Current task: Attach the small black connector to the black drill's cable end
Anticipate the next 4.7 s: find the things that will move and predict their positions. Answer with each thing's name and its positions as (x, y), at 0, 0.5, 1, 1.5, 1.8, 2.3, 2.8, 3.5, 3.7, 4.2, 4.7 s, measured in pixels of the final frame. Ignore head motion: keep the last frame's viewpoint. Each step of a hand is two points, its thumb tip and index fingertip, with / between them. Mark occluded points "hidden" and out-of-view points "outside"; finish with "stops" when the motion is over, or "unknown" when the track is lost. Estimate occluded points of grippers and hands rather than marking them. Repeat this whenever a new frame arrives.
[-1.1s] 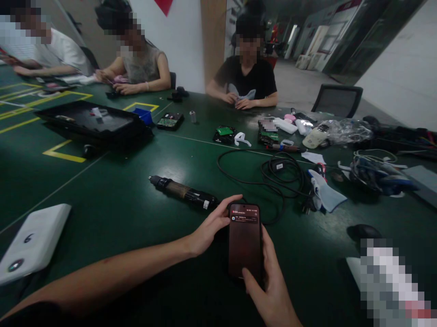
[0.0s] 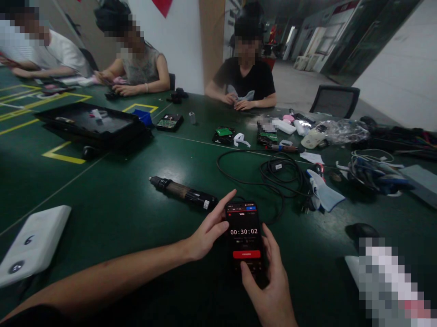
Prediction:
black smartphone with timer screen: (244, 236) (253, 235) (281, 218) (315, 197) (338, 182) stops
black electric drill: (184, 193) (184, 193) (183, 193) (185, 191) (187, 190) (187, 187) (193, 197) stops
left hand: (231, 222)/(234, 191) (233, 233)/(233, 192) (225, 210)/(234, 203) (219, 212)/(229, 208) (219, 211)/(230, 206) (221, 200)/(224, 193) (232, 218)/(233, 208) stops
right hand: (247, 258)/(265, 227) (251, 250)/(272, 218) unknown

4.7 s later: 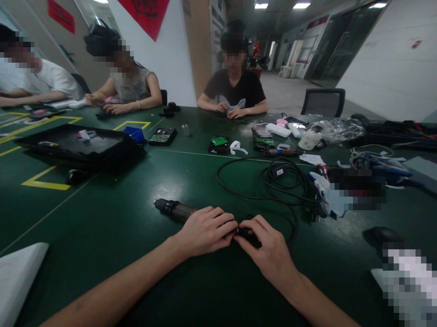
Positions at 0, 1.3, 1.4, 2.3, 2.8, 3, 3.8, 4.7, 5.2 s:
left hand: (233, 234)/(238, 224) (232, 235)/(238, 222) (232, 235)/(239, 222) (233, 235)/(238, 221) (232, 234)/(240, 218) stops

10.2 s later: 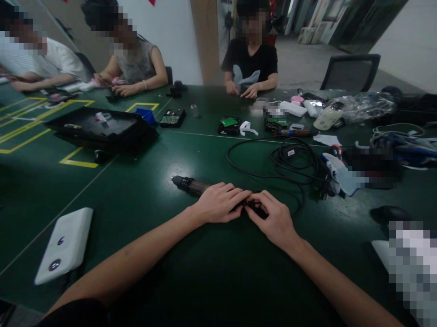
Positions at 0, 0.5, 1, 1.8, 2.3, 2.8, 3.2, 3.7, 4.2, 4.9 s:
black electric drill: (208, 191) (207, 190) (207, 191) (207, 190) (207, 191) (208, 191) (208, 190) (204, 189) (180, 175) (210, 200)
left hand: (243, 208)/(251, 192) (243, 208)/(251, 192) (243, 208)/(250, 192) (243, 208)/(251, 192) (243, 208)/(250, 192) (243, 208)/(250, 192) (243, 208)/(250, 192) (237, 202)/(239, 193) (212, 184)/(210, 177) (249, 220)/(245, 210)
right hand: (250, 207)/(248, 201) (250, 206)/(248, 202) (250, 208)/(248, 202) (250, 206)/(247, 202) (249, 207)/(247, 202) (250, 207)/(248, 202) (249, 207)/(248, 202) (253, 206)/(248, 200) (250, 213)/(243, 210) (255, 205)/(250, 203)

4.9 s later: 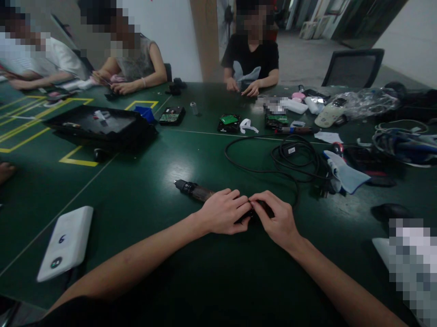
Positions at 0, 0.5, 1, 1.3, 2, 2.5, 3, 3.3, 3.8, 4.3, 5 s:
left hand: (249, 218)/(245, 208) (248, 205)/(247, 196) (248, 206)/(249, 196) (248, 206)/(249, 196) (247, 205)/(248, 198) (245, 201)/(250, 192) (245, 203)/(248, 197) (245, 204)/(247, 196) (244, 206)/(245, 199) (245, 207)/(248, 199) (245, 203)/(248, 194)
right hand: (255, 203)/(250, 201) (257, 198)/(252, 194) (257, 200)/(252, 199) (256, 201)/(252, 199) (266, 198)/(264, 191) (264, 197)/(266, 189) (259, 201)/(256, 201) (256, 205)/(251, 197) (255, 212)/(248, 205) (257, 210)/(250, 204) (257, 211)/(253, 216)

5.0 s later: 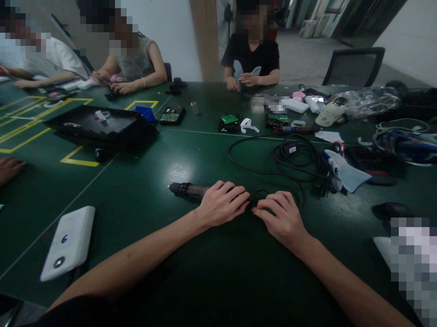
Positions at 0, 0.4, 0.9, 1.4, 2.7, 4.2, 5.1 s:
left hand: (246, 203)/(249, 193) (246, 202)/(250, 193) (246, 205)/(249, 195) (246, 208)/(247, 199) (248, 214)/(251, 204) (249, 213)/(251, 204) (252, 213)/(252, 205)
right hand: (258, 210)/(254, 215) (253, 222)/(247, 228) (254, 222)/(245, 224) (255, 209)/(249, 197) (257, 213)/(254, 211) stops

